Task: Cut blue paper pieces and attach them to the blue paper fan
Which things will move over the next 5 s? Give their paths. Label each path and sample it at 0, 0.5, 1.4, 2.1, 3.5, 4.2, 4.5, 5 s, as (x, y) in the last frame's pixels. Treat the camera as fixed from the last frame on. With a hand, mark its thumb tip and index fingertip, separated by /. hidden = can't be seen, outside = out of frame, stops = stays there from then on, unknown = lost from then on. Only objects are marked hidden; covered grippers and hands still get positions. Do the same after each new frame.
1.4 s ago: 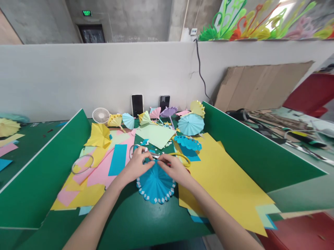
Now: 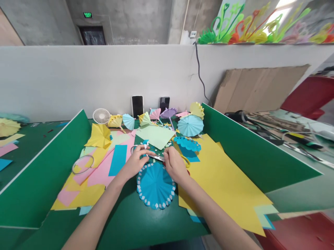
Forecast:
thin roll of white double-sided tape: (136, 153) (137, 153) (123, 147) (124, 150) (127, 150) stops
left hand: (148, 157)/(157, 155) (151, 162)/(159, 157) (141, 151)/(141, 154) (139, 152)/(143, 154) (141, 155)/(149, 150) (141, 153)/(149, 148) (143, 155)/(152, 149) (142, 151)/(148, 145)
right hand: (164, 152)/(163, 157) (158, 158)/(157, 163) (162, 155)/(162, 160) (151, 159)/(146, 155) (148, 149)/(148, 154) (149, 149)/(148, 152) (151, 150)/(152, 153) (151, 148)/(151, 150)

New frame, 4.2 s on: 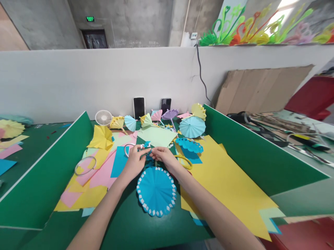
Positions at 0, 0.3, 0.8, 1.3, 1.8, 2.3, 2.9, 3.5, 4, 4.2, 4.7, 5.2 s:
thin roll of white double-sided tape: (131, 151) (131, 150) (131, 151) (134, 150) (134, 151) (134, 157) (133, 155) (138, 152) (141, 151) (141, 151) (141, 152) (133, 151)
small blue paper scrap: hidden hidden hidden (158, 147) (160, 145) (144, 162) (147, 161) stops
left hand: (144, 155)/(151, 149) (145, 156)/(154, 150) (144, 152)/(151, 146) (140, 146)/(140, 138) (139, 147)/(142, 147) (134, 143)/(135, 139) (136, 146)/(138, 139) (144, 150)/(147, 144) (145, 154)/(148, 145) (146, 152)/(147, 145) (145, 153)/(146, 146) (137, 148)/(140, 142)
right hand: (151, 150)/(150, 153) (153, 151)/(154, 154) (153, 149)/(153, 151) (162, 145)/(161, 145) (166, 140)/(166, 140) (153, 158)/(147, 158) (153, 150)/(148, 151) (148, 153)/(149, 150) (148, 154)/(147, 153) (147, 154)/(147, 154) (146, 154)/(147, 153) (151, 150)/(151, 150)

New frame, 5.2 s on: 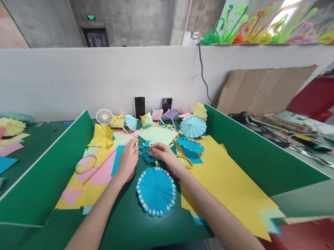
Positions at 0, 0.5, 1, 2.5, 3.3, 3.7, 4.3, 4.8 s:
scissors with red and yellow handles: (176, 162) (166, 161) (166, 159) (161, 156) (162, 157) (162, 154) (162, 153) (162, 156)
thin roll of white double-sided tape: (134, 150) (122, 144) (128, 145) (141, 157) (141, 158) (139, 157) (134, 150) (135, 150)
left hand: (138, 147)/(140, 141) (127, 139)/(127, 135) (133, 142)/(136, 138) (142, 146)/(137, 130) (144, 147)/(142, 132) (139, 146)/(142, 133) (142, 146)/(145, 143) (142, 148)/(144, 150)
right hand: (152, 149)/(151, 149) (168, 165)/(170, 162) (174, 165)/(172, 158) (161, 170)/(165, 165) (162, 166)/(171, 167) (163, 161)/(167, 159) (166, 161)/(169, 154) (165, 163)/(166, 155)

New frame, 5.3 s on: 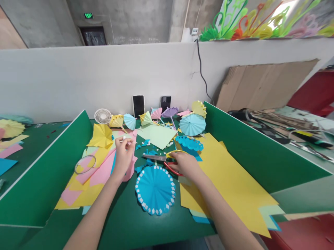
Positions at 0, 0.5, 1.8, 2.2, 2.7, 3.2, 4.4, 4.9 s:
blue pleated paper fan with white tape tabs: (155, 190) (155, 190) (153, 176) (152, 177) (155, 182) (155, 183) (151, 180) (151, 180)
scissors with red and yellow handles: (164, 159) (179, 160) stops
thin roll of white double-sided tape: (126, 140) (136, 147) (138, 150) (140, 152) hidden hidden (142, 154) (134, 150)
left hand: (134, 142)/(135, 143) (147, 148)/(153, 151) (154, 162)/(151, 159) (150, 160)/(152, 161) (152, 164)/(156, 164) (152, 164)/(156, 164) (152, 160)/(152, 163) (141, 147)/(143, 145)
right hand: (169, 163)/(170, 159) (160, 155)/(156, 154) (159, 157)/(161, 155) (159, 157)/(158, 160) (157, 161)/(155, 163) (158, 161)/(156, 164) (158, 161)/(156, 163) (161, 156)/(157, 158)

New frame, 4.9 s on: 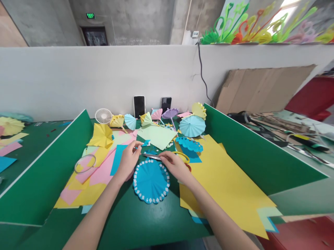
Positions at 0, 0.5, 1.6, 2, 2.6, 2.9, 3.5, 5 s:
scissors with red and yellow handles: (167, 159) (167, 159) (167, 159) (167, 159) (165, 158) (165, 148) (161, 157) (162, 148)
thin roll of white double-sided tape: (135, 150) (132, 150) (141, 151) (139, 149) (135, 151) (129, 148) (132, 142) (128, 146)
left hand: (142, 147)/(143, 145) (138, 144)/(138, 145) (149, 153)/(151, 137) (146, 150)/(149, 152) (134, 141)/(134, 146) (131, 140)/(131, 144) (139, 145)/(131, 136) (132, 138)/(133, 142)
right hand: (161, 157)/(157, 158) (168, 154)/(164, 156) (157, 155)/(155, 159) (161, 151)/(157, 145) (171, 163)/(169, 157) (166, 160)/(170, 151) (160, 169)/(163, 160) (160, 160)/(162, 150)

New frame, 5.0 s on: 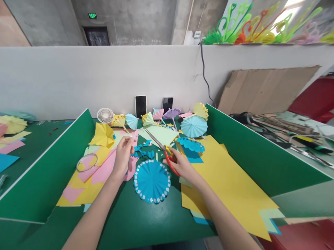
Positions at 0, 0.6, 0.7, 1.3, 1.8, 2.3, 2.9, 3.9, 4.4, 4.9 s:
thin roll of white double-sided tape: (130, 145) (137, 146) (138, 147) (135, 143) (133, 140) (136, 143) stops
left hand: (134, 138)/(135, 142) (147, 143)/(145, 147) (147, 143)/(145, 147) (143, 142)/(139, 141) (145, 144)/(134, 135) (146, 146)/(138, 135) (148, 145)/(139, 133) (145, 147)/(136, 135) stops
right hand: (162, 159)/(163, 150) (159, 170)/(160, 157) (159, 170)/(160, 158) (157, 168)/(162, 151) (160, 160)/(169, 144) (161, 159)/(169, 144) (164, 157)/(170, 142) (164, 157)/(170, 143) (164, 158)/(169, 145) (162, 161)/(169, 146)

